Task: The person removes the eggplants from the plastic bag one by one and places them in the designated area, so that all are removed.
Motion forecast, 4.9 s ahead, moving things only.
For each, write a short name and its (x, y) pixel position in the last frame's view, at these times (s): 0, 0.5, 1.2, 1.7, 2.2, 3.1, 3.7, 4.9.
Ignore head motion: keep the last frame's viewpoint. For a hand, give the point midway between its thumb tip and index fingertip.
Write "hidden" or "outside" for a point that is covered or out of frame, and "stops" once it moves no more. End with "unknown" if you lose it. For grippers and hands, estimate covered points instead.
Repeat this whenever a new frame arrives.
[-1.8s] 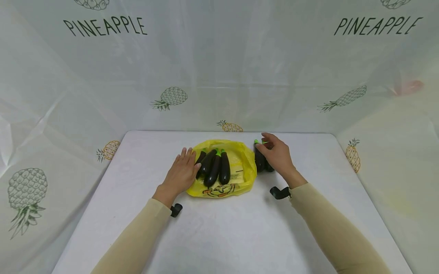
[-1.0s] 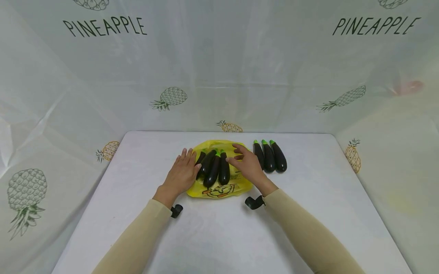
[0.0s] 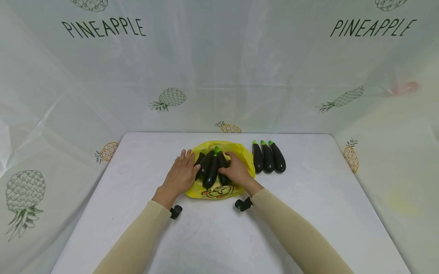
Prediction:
dark purple eggplant: (222, 167) (227, 165) (229, 162) (233, 159) (237, 157) (246, 153) (258, 149) (292, 149)
right hand: (223, 162) (227, 160) (230, 157) (234, 155) (238, 152) (248, 148) (261, 145) (296, 143)

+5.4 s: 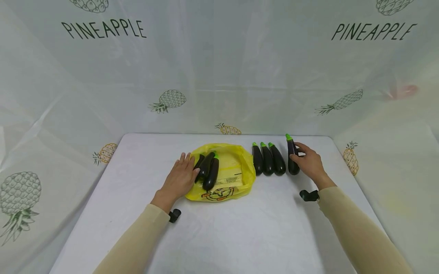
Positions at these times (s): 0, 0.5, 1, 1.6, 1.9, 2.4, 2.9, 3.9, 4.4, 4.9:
right hand: (297, 149) (295, 151) (293, 153) (293, 154) (294, 153) (294, 148) (270, 143) (215, 166) (217, 168) (219, 165)

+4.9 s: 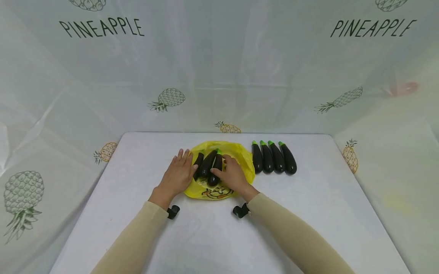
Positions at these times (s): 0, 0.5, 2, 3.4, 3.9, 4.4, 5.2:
dark purple eggplant: (215, 170) (219, 167) (220, 165) (263, 170) (269, 185) (269, 193) (268, 195)
right hand: (218, 163) (221, 162) (220, 160) (266, 164) (271, 178) (270, 188) (270, 189)

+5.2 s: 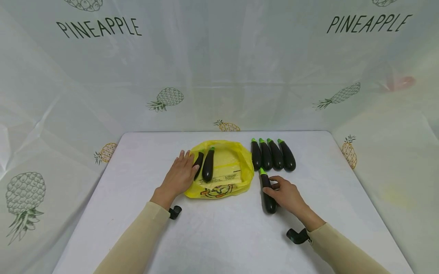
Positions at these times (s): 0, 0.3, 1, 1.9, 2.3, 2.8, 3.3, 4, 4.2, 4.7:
dark purple eggplant: (268, 192) (267, 192) (261, 185) stops
dark purple eggplant: (208, 164) (208, 164) (208, 164) (208, 165) (208, 165) (208, 166) (211, 167) (219, 163) (225, 160) (238, 158)
right hand: (269, 186) (270, 182) (260, 161) (210, 152) (209, 154) (210, 156) (210, 161) (220, 152) (225, 150) (239, 147)

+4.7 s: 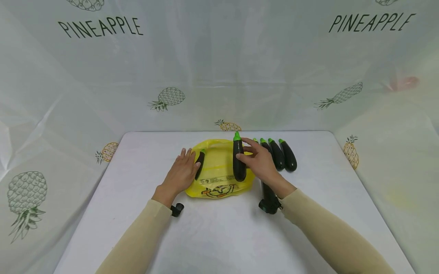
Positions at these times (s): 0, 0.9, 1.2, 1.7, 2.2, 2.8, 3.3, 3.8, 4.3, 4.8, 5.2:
dark purple eggplant: (239, 158) (268, 159) (280, 167) (286, 184) (285, 190) (284, 192) (283, 190) (281, 192) (276, 183) stops
right hand: (240, 147) (272, 147) (283, 155) (286, 173) (283, 179) (282, 182) (282, 181) (283, 179) (278, 166) (252, 151) (221, 146)

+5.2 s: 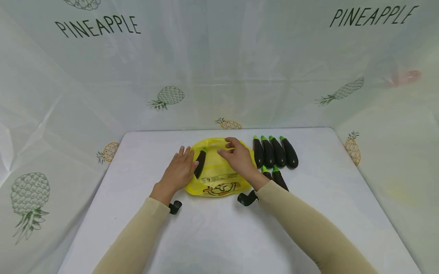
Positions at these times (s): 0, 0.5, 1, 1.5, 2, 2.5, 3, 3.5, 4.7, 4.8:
dark purple eggplant: (200, 163) (200, 163) (199, 162) (201, 165) (211, 167) (215, 163) (225, 158) (240, 155) (291, 164) (294, 167)
right hand: (222, 145) (205, 153) (201, 156) (203, 159) (211, 163) (215, 155) (224, 150) (240, 147) (294, 156) (297, 159)

